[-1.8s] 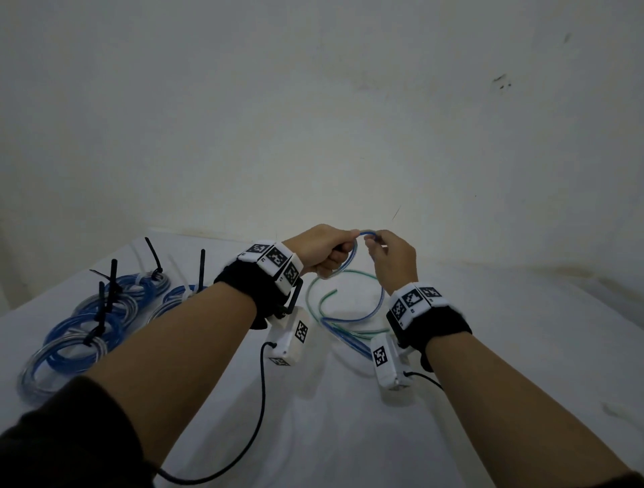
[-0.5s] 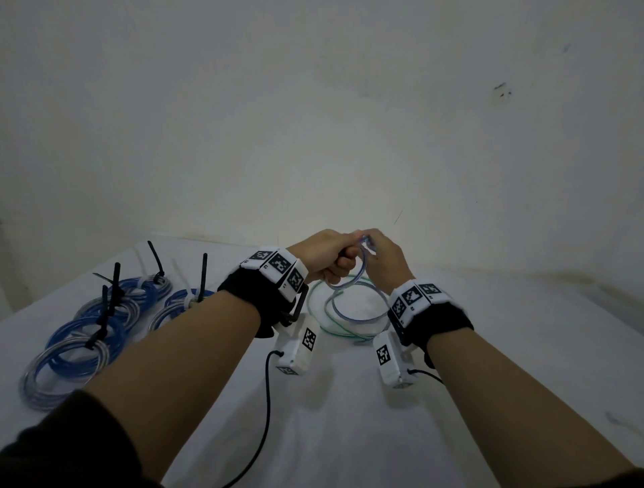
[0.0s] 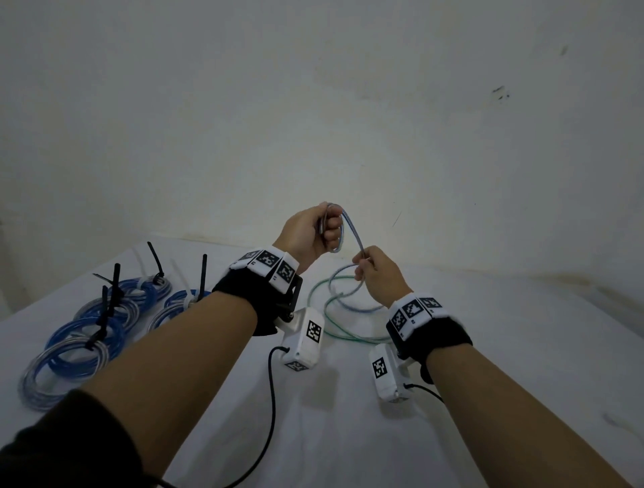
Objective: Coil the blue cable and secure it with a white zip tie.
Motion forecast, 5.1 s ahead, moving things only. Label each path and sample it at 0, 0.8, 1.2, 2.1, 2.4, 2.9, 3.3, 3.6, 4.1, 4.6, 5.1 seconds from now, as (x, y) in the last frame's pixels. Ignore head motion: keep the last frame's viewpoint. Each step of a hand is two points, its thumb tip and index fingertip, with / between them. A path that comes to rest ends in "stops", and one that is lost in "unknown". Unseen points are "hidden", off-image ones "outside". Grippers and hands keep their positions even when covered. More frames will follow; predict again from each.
blue cable: (350, 229) (341, 218) (328, 220) (359, 252) (348, 263) (344, 249) (347, 227) (343, 210) (324, 206) (314, 226) (347, 268)
left hand: (326, 205)/(338, 213) (310, 183)/(325, 182) (349, 238)/(352, 241) (351, 245)/(337, 274) (345, 243)/(344, 261) (334, 213)/(333, 239) (326, 200)/(331, 219) (322, 192)/(327, 199) (302, 192)/(315, 198) (328, 230)/(335, 237) (347, 242)/(353, 263)
right hand: (365, 260)/(355, 261) (374, 285)/(376, 280) (358, 263)/(350, 264) (374, 267)/(370, 256) (376, 251)/(368, 251) (378, 247)/(371, 255) (390, 258)/(388, 251) (386, 276)/(386, 272) (386, 281)/(387, 276) (353, 265)/(344, 263) (356, 240)/(365, 251)

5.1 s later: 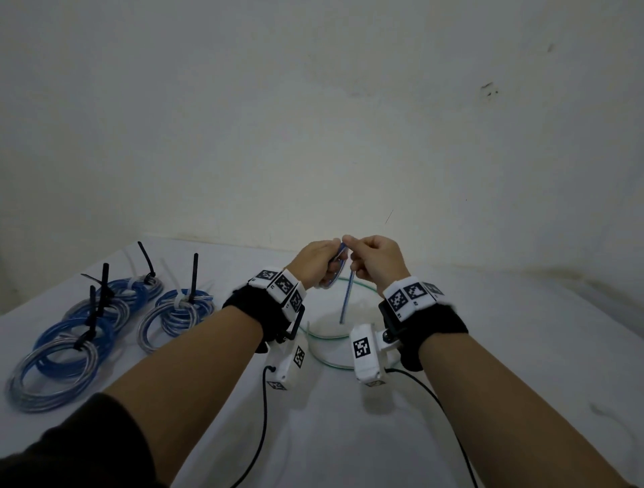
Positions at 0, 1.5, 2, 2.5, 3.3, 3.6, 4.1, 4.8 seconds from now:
blue cable: (337, 265) (346, 235) (332, 210) (323, 211) (345, 250) (345, 254) (353, 259) (441, 284)
left hand: (337, 239)/(343, 259) (334, 202)/(341, 224) (318, 193)/(328, 204) (324, 207)/(331, 224) (341, 220)/(349, 248) (342, 223)/(350, 243) (349, 221)/(352, 238) (444, 245)/(449, 269)
right hand: (346, 237)/(355, 247) (345, 253)/(364, 221) (363, 258)/(365, 248) (333, 236)/(324, 239) (353, 224)/(342, 227) (357, 227)/(340, 227) (366, 223)/(362, 230) (458, 244)/(447, 254)

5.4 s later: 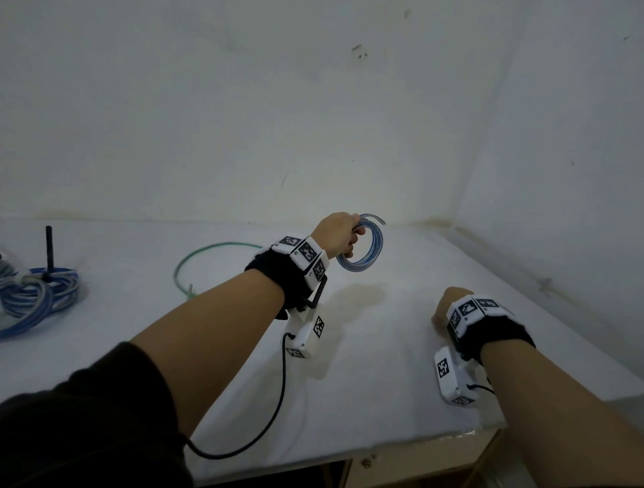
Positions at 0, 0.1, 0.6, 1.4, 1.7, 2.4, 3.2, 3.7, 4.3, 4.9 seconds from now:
blue cable: (362, 244) (362, 244) (352, 244) (288, 221) (248, 217) (200, 224) (195, 233) (196, 227) (189, 224) (184, 217)
white zip tie: hidden hidden hidden (313, 216) (248, 203) (160, 170) (188, 180) (189, 176) (165, 176) (151, 176)
left hand: (355, 215)/(361, 234) (354, 215)/(360, 234) (343, 215)/(350, 234) (276, 193)/(284, 212) (243, 190)/(246, 210) (201, 192)/(197, 215) (193, 202)/(203, 219) (188, 201)/(187, 209) (182, 193)/(175, 190) (179, 186)/(177, 182)
right hand: (446, 314)/(449, 317) (446, 315)/(448, 323) (421, 305)/(436, 311) (327, 236)/(330, 245) (260, 230)/(256, 232) (197, 186)/(204, 185) (207, 196)/(205, 202) (205, 191)/(205, 197) (197, 177)/(197, 181) (195, 187)/(195, 192)

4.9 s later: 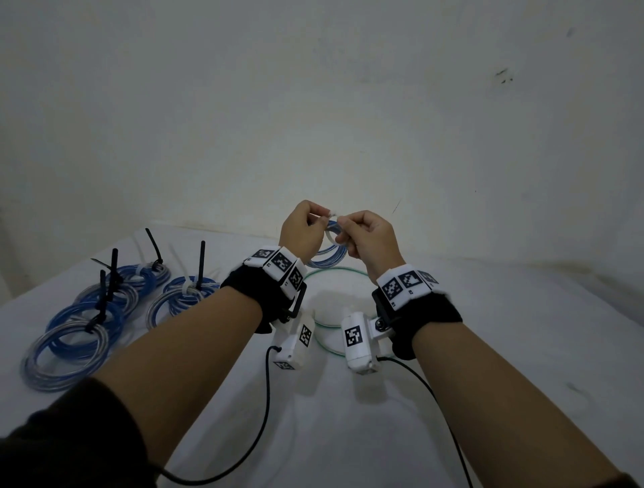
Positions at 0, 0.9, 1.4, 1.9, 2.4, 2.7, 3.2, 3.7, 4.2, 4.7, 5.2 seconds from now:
blue cable: (328, 249) (328, 248) (324, 249) (329, 252) (333, 250) (335, 258) (335, 264) (338, 261) (339, 259) (336, 259) (335, 256)
white zip tie: (333, 217) (332, 215) (332, 220) (336, 225) (341, 228) (349, 228) (346, 233) (349, 236) (347, 232) (346, 230) (343, 226)
left hand: (324, 217)/(327, 215) (321, 215)/(327, 213) (320, 220)/(324, 218) (327, 223)/(332, 223) (330, 223)/(340, 220) (335, 227)/(344, 228) (336, 229)/(342, 230) (340, 226)/(340, 230) (334, 222)/(342, 226) (342, 226)/(339, 229) (337, 219)/(337, 222)
right hand: (342, 220)/(344, 226) (340, 223)/(337, 229) (338, 220)/(339, 226) (339, 219)/(334, 217) (350, 215)/(349, 216) (364, 208)/(358, 216) (354, 217)/(352, 220) (350, 219)/(349, 221) (344, 214)/(347, 214) (343, 216)/(345, 218) (339, 214)/(337, 223)

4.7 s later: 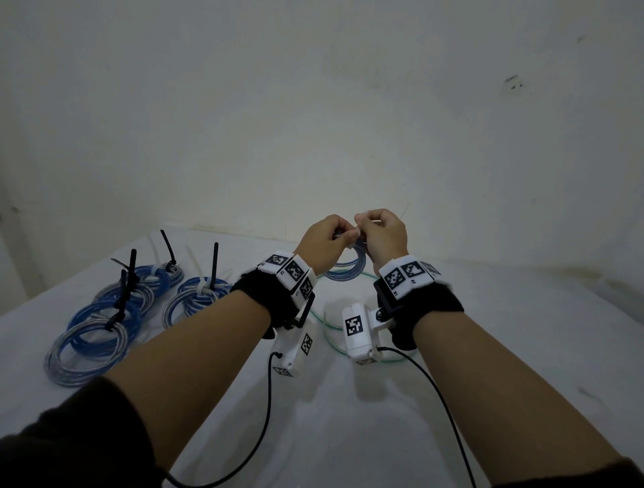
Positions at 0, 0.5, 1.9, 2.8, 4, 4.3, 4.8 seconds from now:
blue cable: (348, 262) (347, 258) (336, 254) (317, 248) (222, 279) (192, 306) (187, 300)
white zip tie: (358, 233) (355, 229) (338, 227) (321, 228) (197, 249) (132, 281) (164, 281)
left hand: (354, 229)/(352, 232) (350, 222)/(350, 225) (333, 218)/(335, 223) (311, 215)/(317, 218) (200, 212)/(209, 219) (186, 204)/(198, 207) (263, 211)/(271, 217)
right hand: (355, 220)/(358, 221) (352, 217)/(350, 226) (343, 216)/(338, 227) (331, 212)/(329, 228) (236, 279)/(244, 270) (203, 305)/(213, 299) (284, 304)/(294, 303)

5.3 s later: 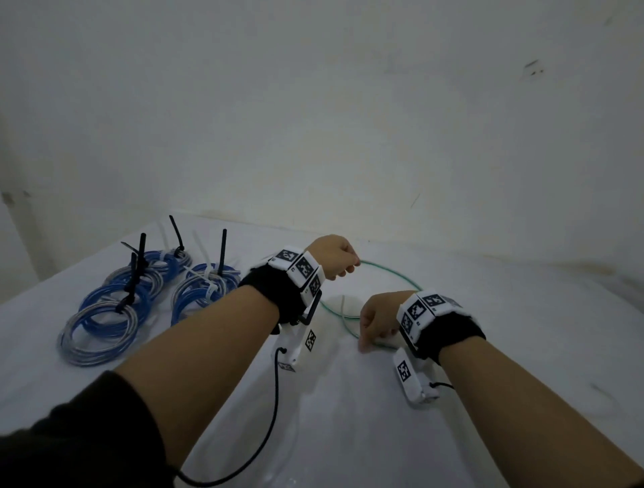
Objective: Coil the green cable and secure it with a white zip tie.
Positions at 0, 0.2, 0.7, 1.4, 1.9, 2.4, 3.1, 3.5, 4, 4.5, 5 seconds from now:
green cable: (372, 292) (371, 288) (352, 275) (369, 255) (361, 270) (361, 285) (369, 262) (368, 242) (370, 224) (363, 205) (353, 224)
left hand: (357, 257)/(358, 264) (351, 269)/(354, 274) (332, 238)/(340, 245) (339, 197)/(352, 199) (350, 198)/(359, 200) (341, 224)/(354, 220) (369, 222)/(361, 249) (369, 204)/(373, 230) (345, 219)/(338, 244) (343, 181)/(352, 199) (336, 183)/(347, 189)
right hand: (359, 347)/(368, 340) (362, 327)/(362, 325) (359, 245)/(356, 237) (407, 237)/(407, 230) (368, 226)/(353, 223) (374, 237)/(363, 231) (401, 218)/(406, 203) (389, 219)/(386, 220) (402, 221)/(385, 228) (371, 220)/(378, 220) (372, 245)/(355, 237)

